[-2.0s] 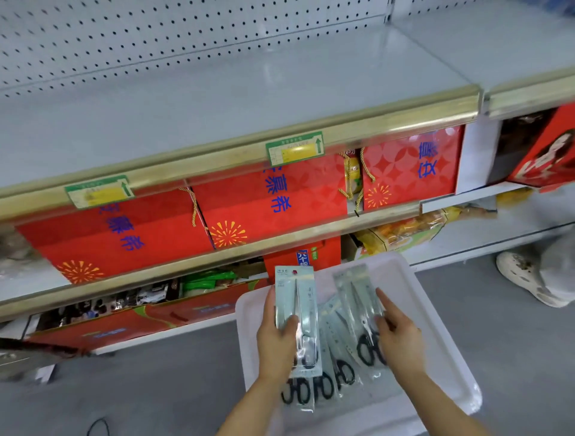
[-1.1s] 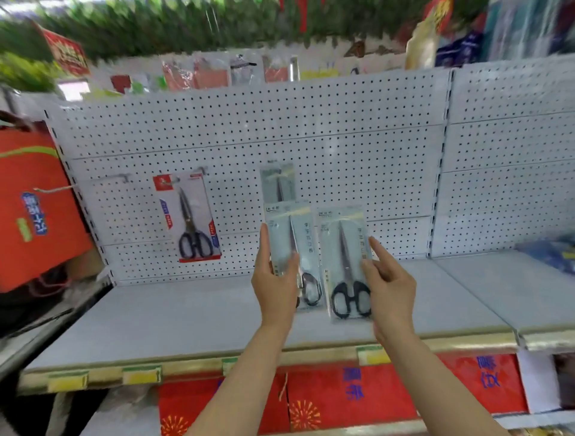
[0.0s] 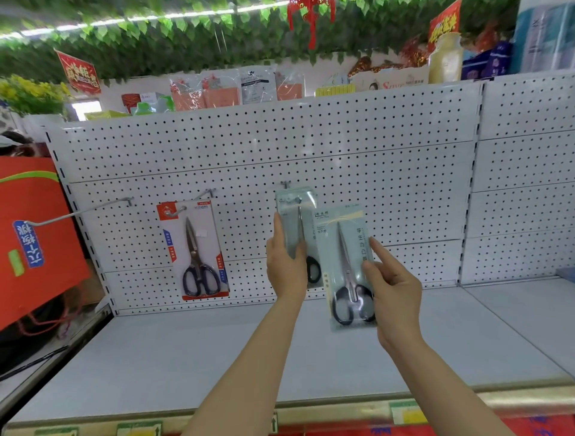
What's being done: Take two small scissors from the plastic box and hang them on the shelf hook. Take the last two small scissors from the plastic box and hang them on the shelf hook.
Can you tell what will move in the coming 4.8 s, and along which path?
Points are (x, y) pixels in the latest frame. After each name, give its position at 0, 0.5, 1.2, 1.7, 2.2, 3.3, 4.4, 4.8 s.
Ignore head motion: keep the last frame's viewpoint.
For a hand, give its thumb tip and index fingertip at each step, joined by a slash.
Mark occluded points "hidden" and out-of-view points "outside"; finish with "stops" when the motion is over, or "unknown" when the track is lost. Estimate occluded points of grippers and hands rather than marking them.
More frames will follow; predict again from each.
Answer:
small scissors in pale green pack: (347, 265) (305, 248) (302, 245) (300, 233) stops
left hand: (301, 237)/(275, 212) (303, 216)/(285, 186) (301, 219)/(285, 191) (299, 224)/(277, 192) (354, 301)/(326, 251) outside outside outside
right hand: (363, 261)/(371, 236) (319, 242)/(324, 219) (318, 242)/(321, 222) (329, 239)/(340, 215) (408, 296)/(425, 255) outside outside outside

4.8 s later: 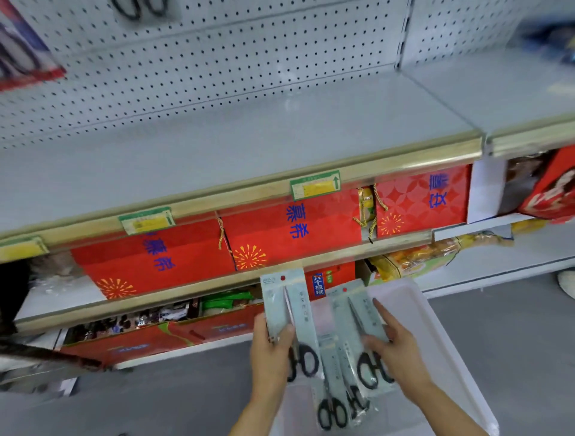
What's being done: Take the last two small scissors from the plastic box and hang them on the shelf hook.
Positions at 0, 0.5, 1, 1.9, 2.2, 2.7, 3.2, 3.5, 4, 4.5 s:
small scissors in pale green pack: (291, 324) (161, 114) outside outside hidden hidden hidden hidden hidden hidden
small scissors in pale green pack: (361, 337) (277, 133) outside outside outside outside outside outside stops
left hand: (292, 324)/(283, 305) (175, 123)/(100, 58) outside outside outside outside outside outside (141, 26)/outside (309, 316)/(294, 287)
right hand: (366, 336)/(368, 300) (277, 136)/(306, 66) outside outside outside outside outside outside (228, 1)/outside (372, 253)/(383, 222)

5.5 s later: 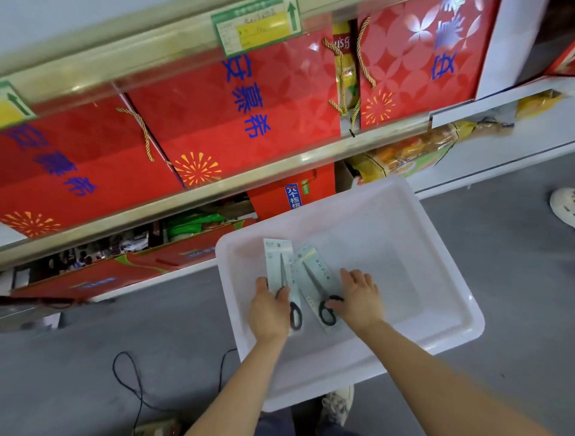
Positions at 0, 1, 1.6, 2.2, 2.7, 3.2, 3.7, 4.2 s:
small scissors in pale green pack: (281, 283) (181, 251) hidden hidden hidden hidden hidden hidden
small scissors in pale green pack: (318, 286) (285, 242) hidden hidden hidden hidden hidden hidden
left hand: (283, 285)/(272, 286) (215, 246)/(161, 209) unknown
right hand: (328, 298)/(342, 271) (291, 249)/(309, 196) unknown

